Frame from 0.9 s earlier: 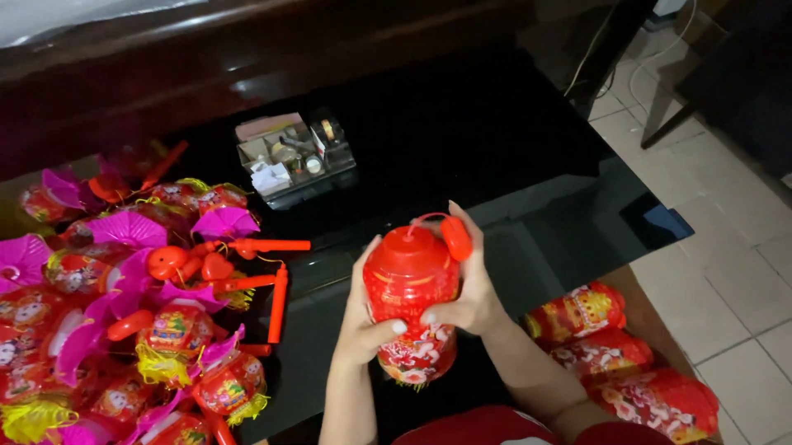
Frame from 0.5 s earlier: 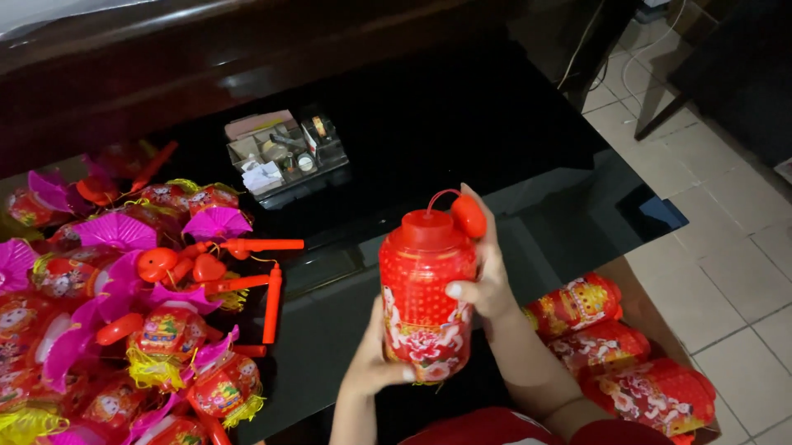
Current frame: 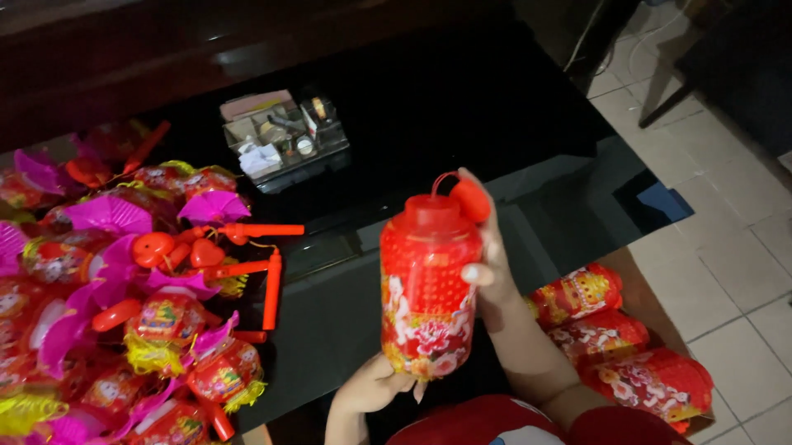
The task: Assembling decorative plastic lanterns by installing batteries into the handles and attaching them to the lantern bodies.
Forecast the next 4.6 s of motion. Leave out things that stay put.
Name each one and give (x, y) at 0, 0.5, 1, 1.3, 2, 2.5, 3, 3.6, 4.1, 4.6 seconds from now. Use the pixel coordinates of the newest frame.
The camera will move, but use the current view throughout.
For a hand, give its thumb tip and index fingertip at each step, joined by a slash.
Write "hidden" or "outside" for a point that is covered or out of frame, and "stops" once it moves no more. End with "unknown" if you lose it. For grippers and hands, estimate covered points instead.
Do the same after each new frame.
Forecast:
large red cylindrical lantern with yellow tassel and attached handle: (429, 290) (413, 241) (430, 218) (417, 224) (440, 202) (455, 189) (425, 215) (437, 212) (388, 240) (359, 256)
left hand: (419, 365)/(419, 391) (389, 343)/(340, 261) (384, 325)/(402, 309) (381, 314)/(372, 300) (384, 318)/(382, 316) (363, 313)/(360, 317) (427, 309)/(365, 249) (352, 291)/(354, 280) (421, 300)/(344, 244) (344, 297)/(348, 253)
right hand: (463, 270)/(461, 175) (455, 213)/(450, 136) (473, 195)/(480, 124) (455, 205)/(482, 131) (487, 187)/(496, 127) (508, 173)/(513, 129) (473, 204)/(481, 136) (482, 204)/(494, 134) (443, 228)/(459, 153) (411, 286)/(404, 223)

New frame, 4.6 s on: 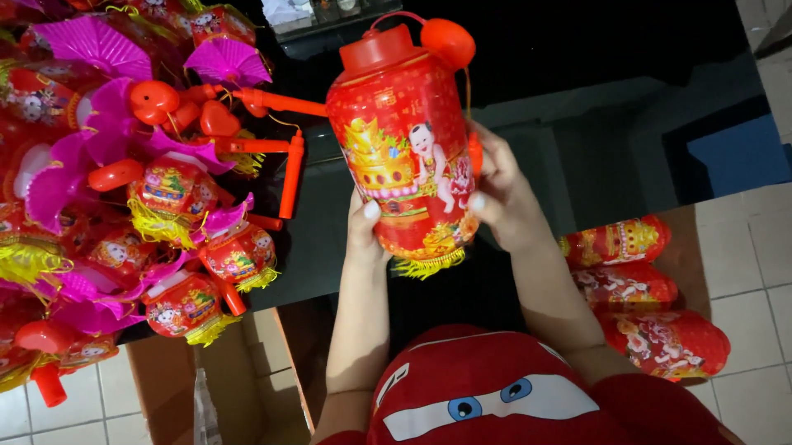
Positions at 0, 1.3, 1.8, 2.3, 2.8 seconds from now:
large red cylindrical lantern with yellow tassel and attached handle: (405, 155) (388, 143) (399, 141) (410, 204) (414, 144)
left hand: (379, 201)/(389, 148) (376, 196)/(378, 152) (425, 224)/(380, 147) (381, 198)/(349, 208) (431, 218)/(357, 143)
right hand: (465, 204)/(467, 122) (481, 164)/(476, 143) (463, 185)/(465, 155) (485, 242)/(471, 179) (490, 169)/(469, 142)

